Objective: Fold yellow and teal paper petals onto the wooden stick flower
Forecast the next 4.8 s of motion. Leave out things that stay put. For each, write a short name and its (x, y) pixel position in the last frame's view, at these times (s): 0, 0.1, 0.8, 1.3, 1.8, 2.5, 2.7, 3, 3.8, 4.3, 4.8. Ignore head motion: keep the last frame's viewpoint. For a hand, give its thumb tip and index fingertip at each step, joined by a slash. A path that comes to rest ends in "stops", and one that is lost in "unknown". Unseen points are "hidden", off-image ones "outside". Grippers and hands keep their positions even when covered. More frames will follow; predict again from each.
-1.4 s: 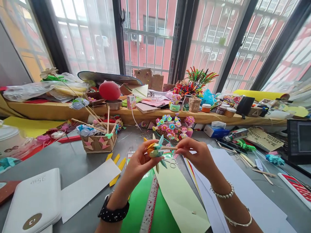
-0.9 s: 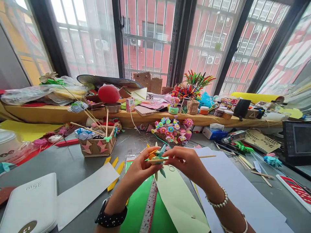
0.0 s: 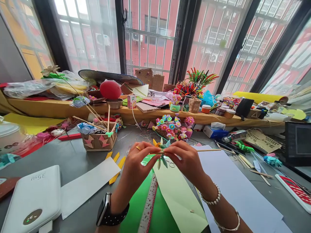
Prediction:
thin wooden stick: (187, 151) (187, 151) (183, 155) (180, 158) (178, 154) (182, 152) (182, 153) (181, 153) (181, 157) (177, 155) (180, 157)
left hand: (159, 155)/(161, 151) (160, 156)/(161, 153) (159, 154)/(161, 154) (162, 156)/(165, 157) (161, 155)/(153, 135) (166, 158)/(161, 142) (167, 160)/(161, 143) (166, 160)/(161, 144) (162, 153)/(158, 142) (164, 155)/(161, 144) (165, 153)/(159, 142)
right hand: (166, 152)/(164, 152) (166, 153)/(164, 153) (164, 160)/(163, 156) (165, 156)/(163, 158) (167, 153)/(166, 157) (166, 152)/(164, 154) (166, 151)/(164, 154) (166, 151)/(164, 154) (164, 155)/(159, 153) (167, 154)/(161, 153) (167, 153)/(162, 152)

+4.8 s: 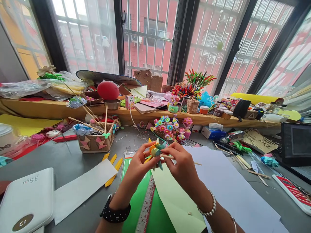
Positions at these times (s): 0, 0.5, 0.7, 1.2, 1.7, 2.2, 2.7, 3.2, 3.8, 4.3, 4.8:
yellow and teal paper flower: (155, 151) (153, 150) (153, 151) (155, 153) (156, 155) (158, 157) (157, 155) (157, 153) (159, 158) stops
thin wooden stick: (178, 159) (170, 151) (172, 154) (184, 158) (183, 157) (187, 156) (182, 156) (186, 155) (182, 158) (180, 160) (175, 157)
left hand: (162, 155)/(157, 144) (159, 152)/(154, 142) (159, 153)/(154, 142) (162, 157)/(158, 144) (165, 159)/(161, 147) (158, 150)/(160, 144) (159, 156)/(160, 155) (156, 154)/(158, 156) (156, 155)/(159, 157) (157, 157)/(160, 160) (158, 155)/(157, 147)
right hand: (165, 155)/(160, 154) (169, 152)/(167, 151) (167, 153)/(160, 150) (163, 155)/(164, 155) (163, 157)/(164, 157) (164, 154)/(165, 161) (162, 155)/(164, 160) (160, 156)/(162, 159) (162, 153)/(162, 156) (162, 155)/(163, 160) (163, 154)/(163, 158)

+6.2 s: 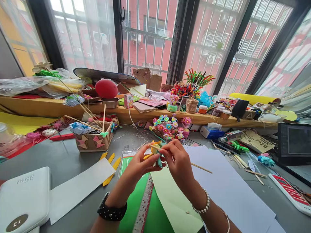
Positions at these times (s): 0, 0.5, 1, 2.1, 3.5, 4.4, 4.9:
thin wooden stick: (180, 159) (178, 157) (177, 158) (175, 150) (176, 153) (177, 162) (179, 161)
right hand: (164, 150)/(161, 154) (161, 152)/(160, 155) (162, 153)/(160, 153) (162, 156)/(165, 144) (169, 153)/(160, 144) (169, 152)/(166, 152) (169, 154)/(164, 152)

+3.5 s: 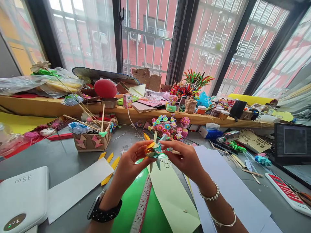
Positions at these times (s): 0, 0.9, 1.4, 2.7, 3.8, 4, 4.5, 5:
yellow and teal paper flower: (155, 148) (158, 149) (157, 149) (157, 164) (157, 162) stops
thin wooden stick: (174, 152) (174, 161) (176, 160) (177, 165) (175, 163) (172, 164) (174, 167) (173, 167)
left hand: (157, 157)/(153, 144) (160, 157)/(154, 143) (157, 158)/(154, 142) (158, 177)/(163, 152) (158, 174)/(162, 151) (157, 171)/(161, 152) (156, 170)/(159, 151) (158, 171)/(159, 151)
right hand: (167, 152)/(159, 144) (167, 152)/(164, 152) (167, 154)/(162, 151) (164, 162)/(166, 166) (163, 166)/(165, 161) (163, 166)/(163, 159) (163, 166)/(162, 163) (161, 166)/(162, 164)

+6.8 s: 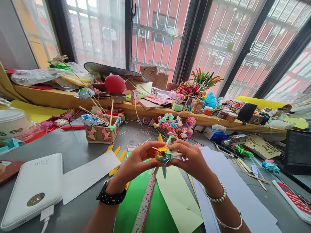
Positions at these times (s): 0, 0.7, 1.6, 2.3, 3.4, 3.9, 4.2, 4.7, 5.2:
yellow and teal paper flower: (164, 155) (166, 141) (164, 137) (165, 156) (169, 159) (167, 164) (168, 169) (168, 172) (169, 174)
thin wooden stick: (178, 154) (182, 143) (181, 144) (178, 147) (187, 152) (187, 152) (184, 153) (187, 151) (186, 150)
left hand: (163, 164)/(165, 145) (143, 138)/(157, 149) (159, 142)/(156, 141) (168, 158)/(168, 153) (165, 154)/(165, 149) (166, 159)/(166, 155) (169, 162)/(167, 159) (168, 161)/(166, 159) (169, 159)/(166, 156)
right hand: (166, 162)/(167, 152) (176, 143)/(174, 144) (172, 143)/(173, 154) (171, 150)/(178, 162) (170, 154)/(174, 150) (170, 161)/(174, 157) (168, 162)/(172, 159) (167, 162)/(172, 160) (169, 159)/(172, 158)

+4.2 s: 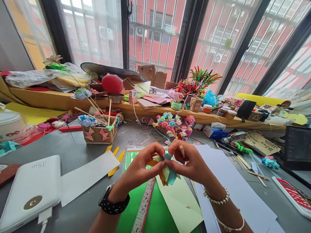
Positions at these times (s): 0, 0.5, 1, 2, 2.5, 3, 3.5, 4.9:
yellow and teal paper flower: (166, 169) (166, 172) (168, 174) (165, 165) (165, 161) stops
left hand: (167, 162)/(165, 158) (166, 160)/(164, 158) (167, 158)/(164, 156) (163, 154)/(161, 153) (163, 151)/(162, 152) (164, 152)/(162, 149) (164, 153)/(162, 150) (165, 157)/(160, 158)
right hand: (167, 162)/(170, 158) (166, 161)/(170, 159) (167, 158)/(171, 157) (167, 157)/(170, 155) (170, 155)/(171, 154) (169, 151)/(170, 152) (169, 151)/(169, 151) (170, 155)/(171, 159)

